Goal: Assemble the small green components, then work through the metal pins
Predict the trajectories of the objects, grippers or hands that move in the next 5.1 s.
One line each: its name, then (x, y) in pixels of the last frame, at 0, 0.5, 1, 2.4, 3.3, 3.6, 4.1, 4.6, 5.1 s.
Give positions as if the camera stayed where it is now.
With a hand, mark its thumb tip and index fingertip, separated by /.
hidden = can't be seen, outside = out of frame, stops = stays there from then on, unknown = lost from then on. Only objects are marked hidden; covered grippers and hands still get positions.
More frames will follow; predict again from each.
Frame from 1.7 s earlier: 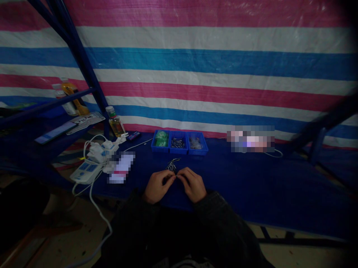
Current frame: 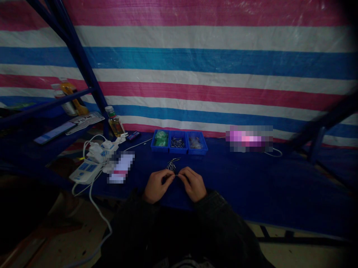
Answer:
thin metal pin: (177, 175) (177, 175) (177, 175) (182, 148) hidden hidden hidden hidden hidden
thin metal pin: hidden hidden hidden hidden (177, 160) (177, 160) (177, 169) (176, 174) (176, 175)
left hand: (174, 176)/(175, 179) (174, 176)/(175, 179) (174, 176)/(175, 178) (170, 172)/(171, 174) (170, 171)/(170, 173) (170, 171)/(170, 173) (171, 172)/(173, 167) (174, 176)/(175, 178) (174, 176)/(176, 179)
right hand: (180, 175)/(178, 177) (180, 174)/(179, 177) (181, 174)/(179, 176) (186, 150)/(184, 151) (181, 161)/(179, 161) (182, 160)/(180, 162) (183, 169)/(180, 171) (180, 175)/(175, 176) (179, 176)/(174, 176)

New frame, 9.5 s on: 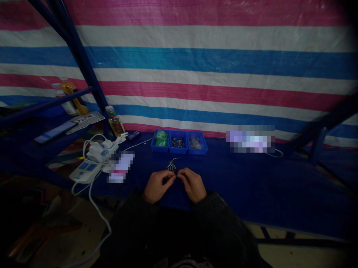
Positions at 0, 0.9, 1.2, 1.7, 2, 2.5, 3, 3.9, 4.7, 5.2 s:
right hand: (180, 175)/(177, 177) (180, 176)/(177, 176) (181, 174)/(178, 177) (181, 174)/(178, 176) (181, 175)/(177, 175) (181, 175)/(178, 176) (181, 174)/(179, 175) (181, 174)/(179, 175) (182, 174)/(179, 175) (185, 170)/(183, 174)

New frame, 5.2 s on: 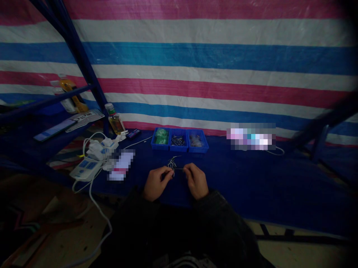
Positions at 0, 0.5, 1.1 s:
thin metal pin: (180, 169) (184, 139) hidden
right hand: (186, 168)/(184, 172) (187, 140)/(186, 140) (177, 157)/(174, 156)

